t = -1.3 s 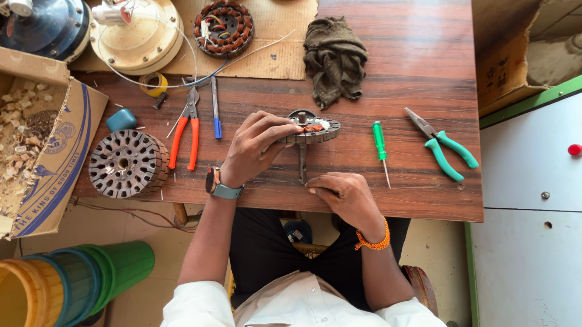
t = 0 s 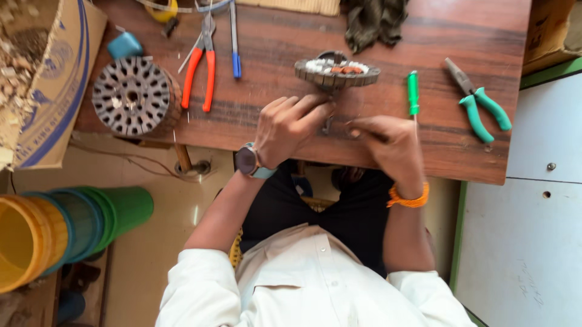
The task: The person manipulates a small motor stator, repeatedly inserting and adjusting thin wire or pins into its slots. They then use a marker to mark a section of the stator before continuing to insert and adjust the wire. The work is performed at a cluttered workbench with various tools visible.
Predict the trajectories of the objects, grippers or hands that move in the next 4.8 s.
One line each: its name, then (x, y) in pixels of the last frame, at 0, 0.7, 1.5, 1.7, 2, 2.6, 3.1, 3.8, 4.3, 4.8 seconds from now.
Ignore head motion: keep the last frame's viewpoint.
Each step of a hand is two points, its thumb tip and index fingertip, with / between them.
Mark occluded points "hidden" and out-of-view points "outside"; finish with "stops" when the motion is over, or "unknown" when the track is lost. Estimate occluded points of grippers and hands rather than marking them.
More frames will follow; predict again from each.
left hand: (318, 118)/(327, 106) (318, 95)/(327, 93) (325, 88)/(331, 87) (330, 98)/(323, 80) (328, 86)/(342, 56) (325, 87)/(333, 61) (323, 93)/(329, 58) (325, 90)/(335, 62) (327, 90)/(336, 62) (332, 89)/(340, 61)
right hand: (354, 130)/(353, 121) (345, 52)/(344, 51) (377, 10)/(381, 7) (390, 15)/(395, 13) (387, 12)/(395, 11) (388, 13)/(396, 12) (388, 17)/(397, 14) (389, 18)/(398, 18) (359, 60)/(355, 43) (375, 46)/(367, 55)

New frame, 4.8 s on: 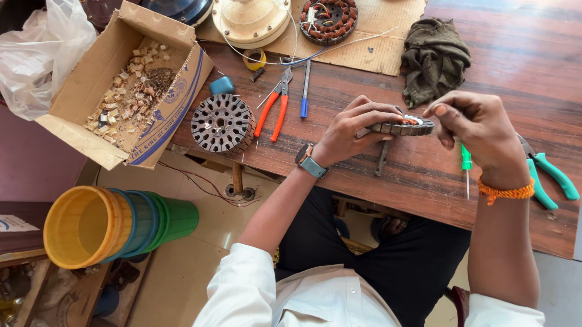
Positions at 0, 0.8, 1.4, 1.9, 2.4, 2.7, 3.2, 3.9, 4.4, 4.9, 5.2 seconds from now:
thin copper wire: hidden hidden hidden (405, 131) hidden hidden hidden hidden (411, 106) hidden hidden
left hand: (389, 140)/(400, 117) (387, 141)/(398, 118) (385, 144)/(393, 124) (390, 141)/(397, 121) (393, 145)/(396, 122) (393, 143)/(396, 123) (381, 158)/(402, 153) (390, 149)/(389, 147) (390, 142)/(393, 139) (398, 142)/(411, 103) (396, 141)/(414, 114)
right hand: (435, 108)/(427, 114) (436, 115)/(434, 114) (422, 110)/(419, 112) (418, 141)/(417, 138) (411, 139)/(412, 139) (406, 150)/(404, 146) (412, 174)/(404, 162) (407, 125)/(409, 124) (423, 95)/(420, 90) (435, 125)/(436, 122) (417, 144)/(419, 141)

